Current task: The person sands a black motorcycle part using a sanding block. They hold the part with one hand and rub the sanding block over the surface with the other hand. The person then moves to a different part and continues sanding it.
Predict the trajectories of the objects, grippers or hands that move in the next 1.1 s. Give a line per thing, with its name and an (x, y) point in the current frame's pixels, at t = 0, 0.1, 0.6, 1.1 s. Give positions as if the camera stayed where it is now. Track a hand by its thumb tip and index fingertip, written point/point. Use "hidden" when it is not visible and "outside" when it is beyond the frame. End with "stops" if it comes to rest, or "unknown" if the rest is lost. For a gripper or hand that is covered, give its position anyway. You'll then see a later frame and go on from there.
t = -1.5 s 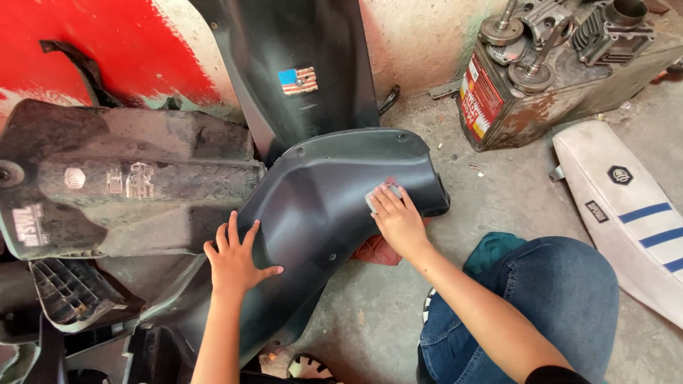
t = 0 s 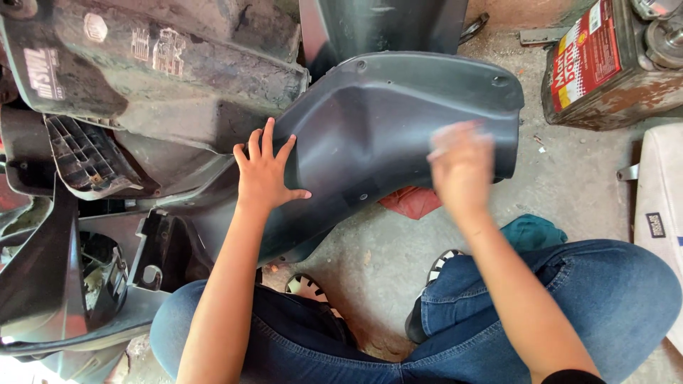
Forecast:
small gray sanding block: (457, 142) (434, 149) (487, 125) (499, 128)
right hand: (434, 156)/(438, 137) (416, 166)/(416, 148) (455, 142)/(459, 125) (474, 136)/(482, 121)

